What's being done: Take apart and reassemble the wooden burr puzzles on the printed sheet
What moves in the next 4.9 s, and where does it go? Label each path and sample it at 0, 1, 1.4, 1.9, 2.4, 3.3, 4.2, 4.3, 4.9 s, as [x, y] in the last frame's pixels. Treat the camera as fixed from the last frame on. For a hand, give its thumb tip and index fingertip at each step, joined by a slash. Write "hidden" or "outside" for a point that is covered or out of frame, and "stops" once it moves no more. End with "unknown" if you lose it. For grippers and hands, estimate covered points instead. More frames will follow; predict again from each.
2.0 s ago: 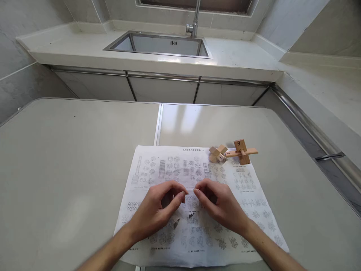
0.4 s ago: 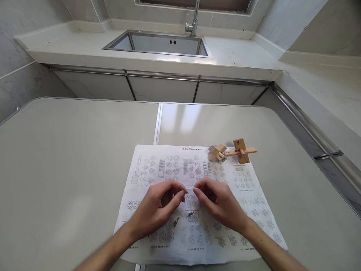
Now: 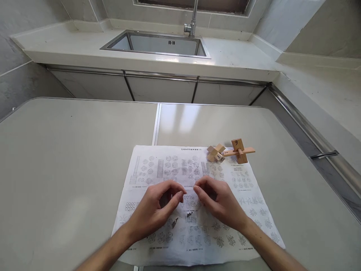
flat wooden slat with side notch: [240, 152] [240, 152] [241, 151] [257, 149] [200, 184] [182, 198] [193, 193] [192, 191] [188, 191]
flat notched wooden slat marked 3: [239, 149] [239, 149] [239, 148] [256, 147] [201, 194] [185, 206] [181, 196] [182, 192] [184, 183]
flat wooden slat with closed slot: [241, 151] [241, 151] [241, 151] [255, 153] [201, 199] [185, 210] [187, 201] [187, 198] [188, 188]
left hand: [183, 193]/[185, 198] [182, 192]/[185, 198] [182, 193]/[185, 197] [183, 193]/[184, 199] [193, 225]/[185, 175] [196, 249]/[186, 179] [194, 240]/[183, 180] [194, 231]/[184, 181] [184, 202]/[179, 195]
right hand: [195, 188]/[196, 194] [245, 151]/[239, 160] [242, 152]/[245, 158] [245, 155]/[235, 168] [197, 205]/[200, 218] [189, 217]/[194, 221] [197, 195]/[196, 208] [197, 194]/[193, 206] [196, 192]/[194, 204]

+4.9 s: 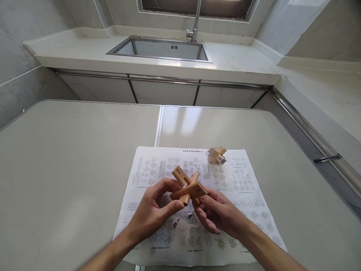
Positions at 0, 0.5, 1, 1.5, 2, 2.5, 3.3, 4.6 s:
flat wooden slat with side notch: [190, 191] [186, 201] [174, 184] [144, 159] stops
flat notched wooden slat marked 3: [186, 183] [187, 182] [200, 167] [193, 173] [186, 186] [184, 188] [187, 199] [186, 196]
flat wooden slat with closed slot: [190, 188] [191, 186] [203, 175] [196, 180] [189, 192] [187, 194] [186, 205] [192, 206]
left hand: [186, 201]/[181, 195] [183, 203]/[175, 200] [173, 183]/[167, 183] [145, 159]/[144, 157] [144, 158]/[142, 156] [152, 163]/[153, 164] [176, 183]/[176, 196] [175, 181]/[175, 193]
right hand: [197, 193]/[196, 204] [198, 190]/[197, 203] [207, 180]/[205, 191] [203, 185]/[202, 197] [198, 195]/[196, 206] [196, 197]/[195, 207] [196, 226]/[186, 189] [199, 210]/[195, 195]

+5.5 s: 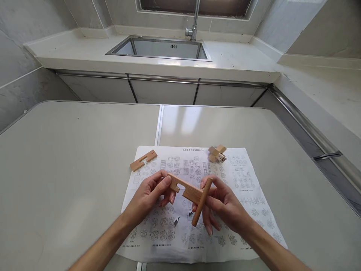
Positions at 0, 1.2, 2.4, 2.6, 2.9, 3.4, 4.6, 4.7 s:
flat notched wooden slat marked 3: [186, 190] [181, 177] [183, 181] [183, 180] [188, 177] [177, 167] [141, 155] [142, 156]
flat wooden slat with closed slot: [202, 202] [200, 184] [192, 190] [192, 188] [193, 189] [185, 172] [149, 160] [149, 162]
left hand: [171, 177]/[172, 189] [174, 182]/[172, 186] [178, 186]/[173, 193] [179, 187]/[178, 187] [191, 203]/[201, 180] [178, 187]/[194, 171] [160, 174]/[164, 157] [166, 178]/[173, 165]
right hand: [200, 195]/[202, 190] [202, 182]/[200, 170] [197, 186]/[193, 174] [196, 187]/[193, 174] [203, 180]/[200, 170] [209, 177]/[207, 170] [214, 171]/[211, 173] [217, 170]/[214, 170]

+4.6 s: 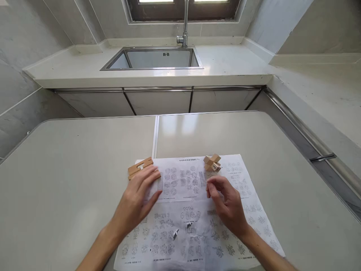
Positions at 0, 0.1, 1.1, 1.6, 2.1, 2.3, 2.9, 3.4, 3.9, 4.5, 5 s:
pale notched wooden block: [212, 163] [212, 163] [207, 169] [180, 203] [182, 210] [180, 213] [183, 224] [183, 223] [185, 221] [186, 218] [190, 216]
pale notched wooden block marked 2: [214, 165] [214, 165] [208, 165] [182, 198] [183, 207] [182, 211] [180, 219] [180, 219] [182, 216] [183, 214] [178, 204]
pale C-shaped wooden block: [211, 163] [211, 163] [206, 170] [182, 210] [182, 212] [181, 216] [181, 227] [181, 226] [184, 225] [185, 223] [181, 216]
left hand: [159, 190]/[162, 174] [165, 193]/[170, 181] [183, 209]/[184, 215] [188, 227]/[181, 186] [186, 232]/[182, 193] [186, 240]/[184, 197] [188, 267]/[193, 208] [188, 261]/[191, 206] [192, 256]/[190, 205] [194, 254]/[187, 204] [190, 242]/[183, 197]
right hand: [211, 185]/[208, 186] [213, 183]/[211, 183] [214, 174]/[210, 173] [195, 208]/[190, 210] [194, 211]/[192, 207] [192, 220]/[184, 216] [187, 231]/[180, 236] [190, 228]/[182, 230] [190, 221]/[184, 217] [190, 217]/[188, 213] [192, 225]/[184, 208]

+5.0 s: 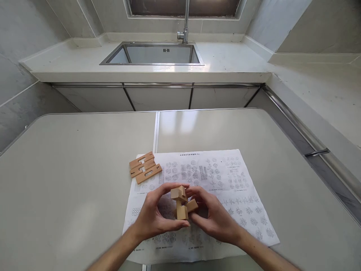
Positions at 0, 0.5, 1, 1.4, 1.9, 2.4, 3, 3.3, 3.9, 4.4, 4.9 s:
pale notched wooden block: [190, 206] [195, 191] [190, 192] [190, 192] [190, 191] [191, 190] [191, 190] [191, 190] [187, 196] [186, 197] [185, 199]
pale notched wooden block marked 2: [179, 195] [173, 186] [174, 187] [179, 192] [189, 192] [194, 176] [200, 179] [200, 183] [194, 193] [194, 196] [191, 198]
pale C-shaped wooden block: [182, 206] [175, 195] [177, 195] [181, 204] [178, 198] [186, 210] [181, 196] [182, 196] [181, 199] [180, 199] [179, 202]
left hand: [191, 229]/[184, 188] [182, 210]/[176, 180] [185, 209]/[178, 180] [188, 226]/[184, 184] [187, 217]/[179, 183] [192, 235]/[190, 200] [186, 207]/[183, 184] [187, 207]/[183, 184] [186, 207]/[185, 183] [186, 206]/[188, 185] [187, 209]/[192, 187]
right hand: [192, 215]/[184, 199] [198, 195]/[192, 185] [195, 192]/[189, 188] [191, 204]/[186, 192] [196, 198]/[190, 193] [198, 186]/[195, 185] [205, 185]/[207, 187] [204, 188]/[208, 191] [196, 200]/[201, 201] [197, 205]/[200, 204] [193, 210]/[195, 205]

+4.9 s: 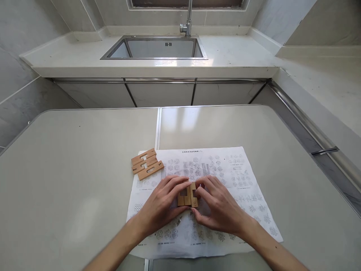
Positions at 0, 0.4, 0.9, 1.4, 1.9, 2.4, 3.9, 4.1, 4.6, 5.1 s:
pale notched wooden block: [187, 196] [186, 198] [167, 194] [145, 193] [142, 193] stops
pale notched wooden block marked 2: [193, 195] [192, 197] [173, 190] [150, 189] stops
pale C-shaped wooden block: [180, 198] [179, 200] [161, 197] [139, 198] [135, 198] stops
left hand: [189, 205]/[194, 184] [188, 207]/[194, 185] [172, 202]/[171, 182] [151, 201]/[144, 181] [135, 185]/[131, 174] [124, 167]/[114, 179] [123, 169]/[107, 182] stops
right hand: [195, 206]/[197, 201] [193, 209]/[194, 202] [195, 200]/[193, 193] [194, 199]/[193, 196] [196, 197]/[194, 196] [204, 183]/[203, 191] [201, 182]/[212, 193] [201, 183]/[212, 194] [198, 185]/[210, 196] [198, 184]/[209, 195]

